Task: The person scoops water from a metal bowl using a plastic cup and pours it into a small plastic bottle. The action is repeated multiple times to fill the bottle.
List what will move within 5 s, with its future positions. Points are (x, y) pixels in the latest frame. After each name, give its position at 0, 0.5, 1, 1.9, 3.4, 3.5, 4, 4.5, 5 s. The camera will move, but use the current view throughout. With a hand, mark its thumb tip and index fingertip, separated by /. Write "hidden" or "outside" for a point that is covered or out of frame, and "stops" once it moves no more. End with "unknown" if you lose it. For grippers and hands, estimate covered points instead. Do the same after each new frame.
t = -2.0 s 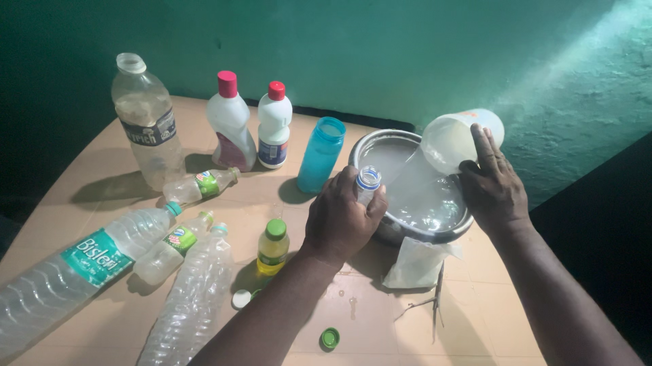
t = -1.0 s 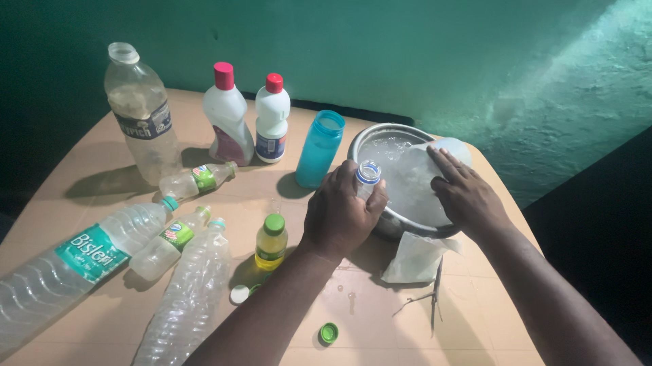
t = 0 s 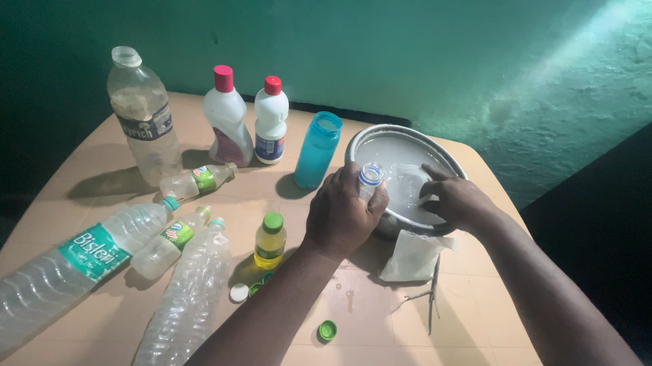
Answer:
translucent plastic cup: (412, 186) (422, 167) (448, 139) (418, 163) (424, 122) (424, 118) (419, 109) (414, 109) (411, 108)
small clear bottle with blue neck ring: (367, 188) (366, 188) (366, 188) (362, 188) (372, 169) (373, 167) stops
left hand: (383, 188)/(362, 172) (383, 187)/(363, 171) (383, 187)/(363, 170) (380, 185)/(358, 173) (385, 171)/(362, 162) (386, 171)/(363, 164) stops
right hand: (426, 207)/(423, 198) (434, 193)/(441, 185) (456, 161)/(464, 166) (428, 187)/(432, 187) (431, 164)/(443, 152) (432, 162)/(443, 148) (435, 157)/(442, 141) (432, 155)/(437, 141) (429, 154)/(437, 140)

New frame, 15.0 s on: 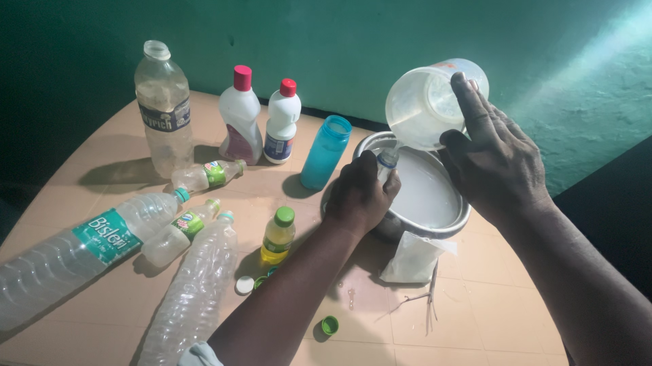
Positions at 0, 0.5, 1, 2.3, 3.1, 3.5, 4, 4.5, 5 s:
translucent plastic cup: (433, 105) (422, 120) (422, 141) (417, 189) (413, 190) (416, 192) (425, 182) (444, 163) (461, 150)
small clear bottle with blue neck ring: (383, 172) (383, 173) (380, 173) (373, 178) (370, 176) (367, 176) (367, 175) (373, 176) (377, 178)
right hand: (441, 148)/(456, 147) (434, 160)/(444, 155) (424, 181)/(436, 169) (427, 217)/(425, 212) (422, 219)/(421, 212) (425, 225)/(421, 214) (427, 209)/(438, 199) (441, 193)/(454, 187) (459, 176)/(469, 176)

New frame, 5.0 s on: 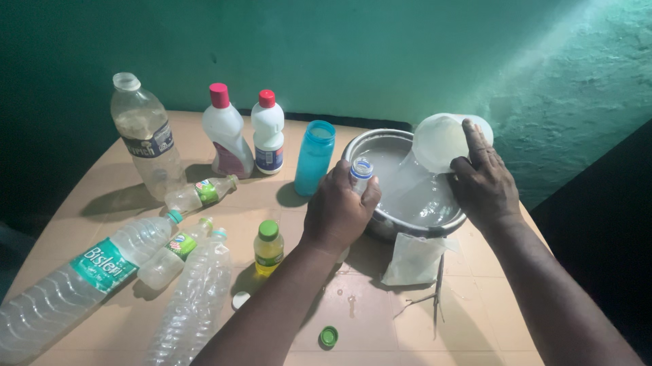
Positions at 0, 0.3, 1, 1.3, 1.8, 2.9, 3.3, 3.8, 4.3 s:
translucent plastic cup: (448, 142) (454, 131) (426, 161) (418, 178) (412, 183) (426, 169) (431, 151) (447, 132) (428, 158)
right hand: (450, 170)/(460, 168) (452, 165)/(461, 170) (437, 191)/(445, 187) (433, 201)/(436, 195) (429, 212)/(410, 186) (431, 196)/(441, 188) (435, 182)/(447, 175) (452, 162)/(459, 168) (439, 186)/(445, 182)

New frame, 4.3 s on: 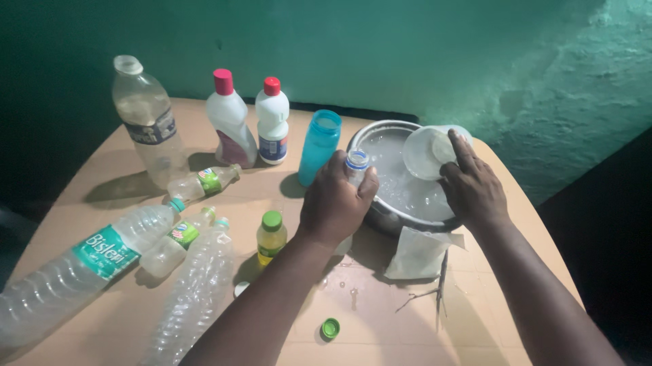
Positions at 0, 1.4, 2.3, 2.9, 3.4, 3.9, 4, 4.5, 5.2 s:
translucent plastic cup: (433, 151) (423, 155) (421, 160) (413, 156) (411, 167) (420, 144) (423, 140) (421, 118) (415, 111)
small clear bottle with blue neck ring: (354, 176) (343, 187) (355, 181) (358, 190) (343, 183) (342, 178) (342, 177) (364, 169) (371, 171)
left hand: (375, 171)/(352, 165) (365, 180)/(342, 172) (374, 177)/(351, 171) (377, 186)/(358, 177) (365, 175)/(343, 166) (363, 172)/(342, 164) (364, 171)/(343, 161) (381, 166)/(358, 156) (387, 174)/(363, 166)
right hand: (443, 180)/(449, 176) (432, 186)/(440, 182) (430, 188)/(437, 184) (425, 184)/(432, 181) (414, 191)/(413, 182) (432, 175)/(441, 165) (432, 173)/(443, 163) (433, 161)/(445, 145) (435, 158)/(446, 143)

